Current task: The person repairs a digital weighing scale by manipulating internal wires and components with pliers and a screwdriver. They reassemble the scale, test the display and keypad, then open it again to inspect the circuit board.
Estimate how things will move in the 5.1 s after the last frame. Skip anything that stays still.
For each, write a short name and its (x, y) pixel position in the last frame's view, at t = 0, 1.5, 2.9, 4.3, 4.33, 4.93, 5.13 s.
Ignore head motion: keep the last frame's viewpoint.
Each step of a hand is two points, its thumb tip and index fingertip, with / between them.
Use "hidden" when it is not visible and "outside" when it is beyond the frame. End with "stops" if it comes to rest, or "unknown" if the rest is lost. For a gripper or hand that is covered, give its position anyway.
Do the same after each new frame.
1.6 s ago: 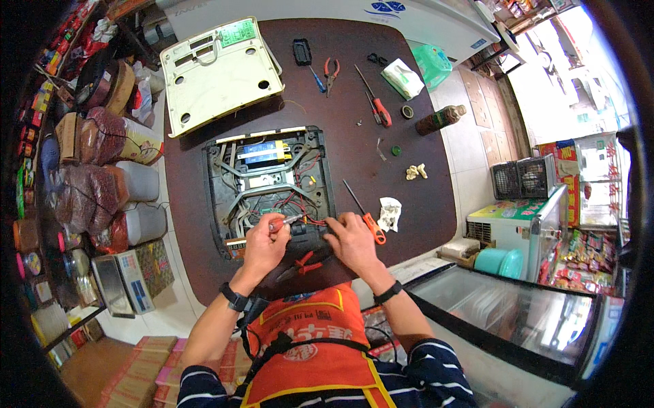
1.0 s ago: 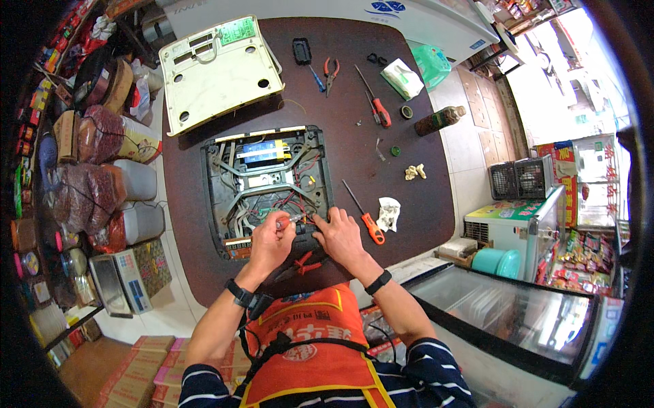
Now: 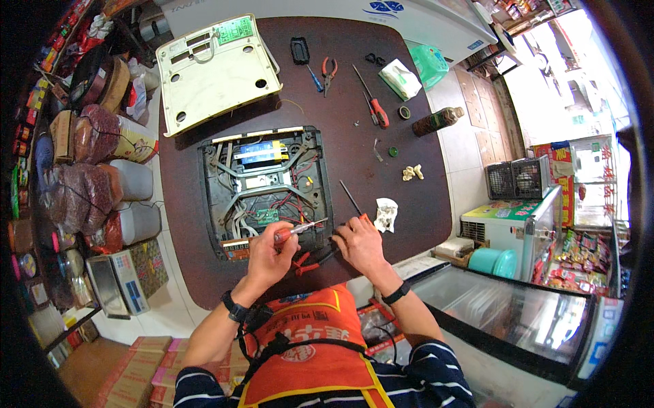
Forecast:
clear tester screwdriver with red cap: (300, 228) (292, 227) (296, 218) (296, 223) (297, 222) (293, 220) (293, 213)
left hand: (295, 237)/(290, 226) (284, 235)/(286, 223) (291, 225)/(287, 220) (290, 226)/(285, 222) (291, 225)/(286, 222) (287, 221)/(281, 217) (288, 216)/(283, 213)
right hand: (336, 238)/(341, 233) (327, 233)/(336, 221) (322, 229)/(324, 213) (317, 231)/(315, 220) stops

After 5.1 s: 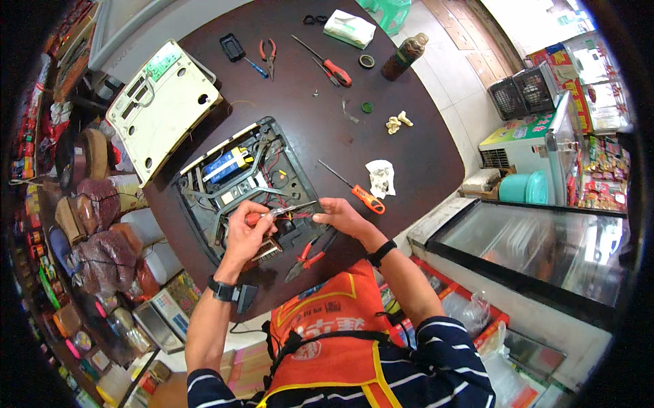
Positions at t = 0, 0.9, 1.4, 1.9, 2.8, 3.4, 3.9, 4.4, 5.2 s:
clear tester screwdriver with red cap: (276, 213) hidden hidden (299, 216) (281, 218) (271, 222) (287, 221) (287, 214) (285, 204)
left hand: (272, 217)/(267, 216) (305, 222)/(308, 217) (306, 212)/(306, 205) (295, 229)/(294, 223) (276, 217)/(267, 220) (262, 219)/(259, 223) (287, 223)/(279, 224) (284, 212)/(274, 214) (272, 204)/(273, 199)

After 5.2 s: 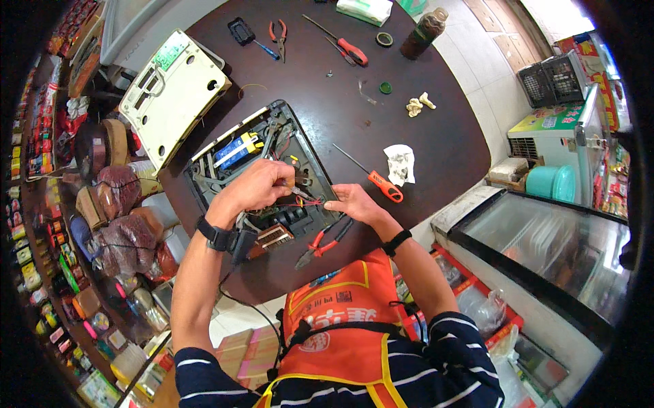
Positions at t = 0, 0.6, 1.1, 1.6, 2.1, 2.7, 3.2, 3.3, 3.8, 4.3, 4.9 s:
clear tester screwdriver with red cap: (296, 191) (303, 191) (300, 193) (279, 249) (278, 283) (290, 281) (299, 264) (295, 260) (264, 215) (271, 148) (252, 219)
left hand: (283, 190)/(283, 185) (287, 192)/(288, 189) (283, 202)/(285, 199) (273, 259)/(267, 259) (276, 296)/(265, 290) (288, 292)/(281, 289) (299, 274)/(289, 273) (296, 270)/(286, 269) (265, 226)/(257, 221) (271, 158)/(267, 152) (246, 231)/(242, 227)
right hand: (325, 206)/(318, 194) (325, 206)/(318, 194) (324, 206)/(316, 192) (330, 211)/(330, 184) (331, 220)/(329, 188) (329, 207)/(323, 191) (323, 206)/(319, 196) (322, 199)/(320, 194) (325, 194)/(338, 199) (324, 199)/(329, 201) (334, 207)/(340, 209)

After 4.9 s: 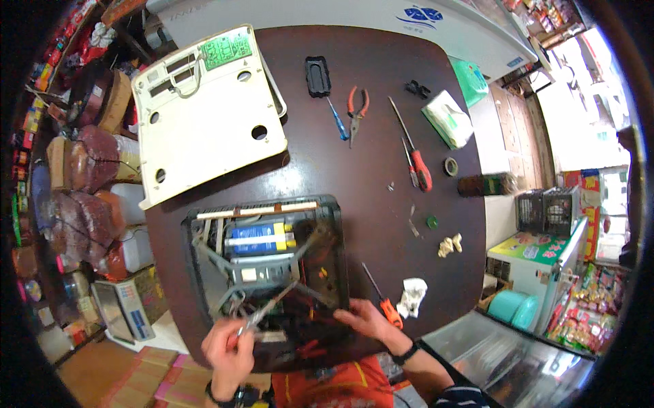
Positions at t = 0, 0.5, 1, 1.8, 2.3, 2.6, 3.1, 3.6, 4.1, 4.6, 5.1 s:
clear tester screwdriver with red cap: (255, 318) (232, 334) (235, 329) (285, 217) (283, 217) (282, 217) (225, 264) (212, 297) (299, 263) (301, 261) (287, 274)
left hand: (246, 329)/(242, 324) (218, 352)/(209, 341) (219, 348)/(209, 335) (282, 220)/(272, 216) (286, 219)/(276, 216) (278, 222)/(269, 218) (213, 268)/(207, 262) (200, 302)/(190, 299) (291, 278)/(289, 270) (288, 279)/(295, 269) (279, 294)/(280, 284)
right hand: (333, 314)/(334, 313) (343, 326)/(339, 316) (343, 328)/(340, 315) (343, 323)/(340, 311) (345, 325)/(341, 312) (343, 325)/(340, 312) (339, 321)/(336, 310) (333, 321)/(340, 316) (328, 318)/(330, 306) (328, 316)/(330, 305) (340, 285)/(352, 259)

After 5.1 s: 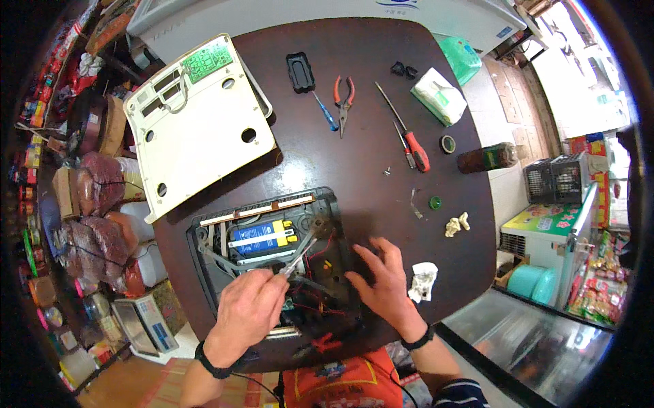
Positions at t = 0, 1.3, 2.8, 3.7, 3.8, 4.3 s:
clear tester screwdriver with red cap: (289, 269) (234, 331) (225, 361) (233, 369) (237, 370) (281, 363)
brown two-row LED display board: (280, 333) (280, 333) (280, 333) (266, 325) (267, 326) (271, 324)
left hand: (284, 290)/(283, 280) (235, 344)/(228, 342) (228, 367)/(220, 364) (237, 374)/(229, 372) (242, 375)/(233, 373) (276, 370)/(271, 365)
right hand: (347, 276)/(355, 249) (384, 263)/(386, 256) (325, 313)/(320, 303) (287, 325)/(272, 315) (294, 325)/(278, 315) (303, 321)/(290, 311)

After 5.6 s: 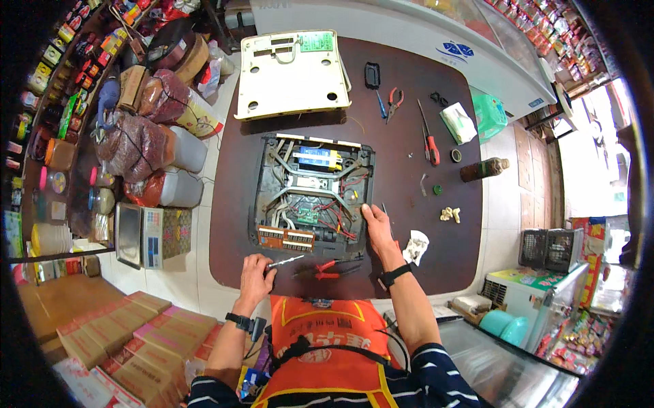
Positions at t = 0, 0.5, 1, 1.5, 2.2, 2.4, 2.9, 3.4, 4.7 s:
clear tester screwdriver with red cap: (276, 264) (277, 262) (275, 263) (275, 263) (275, 263) (275, 262) (276, 262) (275, 264) (390, 204)
red and black combination pliers: (325, 270) (325, 270) (325, 270) (325, 270) (325, 270) (325, 270) (325, 270) (317, 274) (403, 199)
left hand: (273, 271)/(270, 263) (271, 269)/(266, 260) (271, 269)/(265, 261) (270, 270)/(265, 261) (271, 271)/(265, 261) (263, 266)/(256, 257) (227, 174)/(228, 177) (266, 277)/(263, 266) (397, 217)/(389, 217)
right hand: (363, 205)/(357, 207) (362, 206)/(357, 205) (362, 206)/(355, 208) (365, 207)/(355, 216) (366, 223)/(355, 239) (365, 222)/(356, 238) (370, 226)/(358, 239) (322, 291)/(316, 272) (397, 202)/(409, 194)

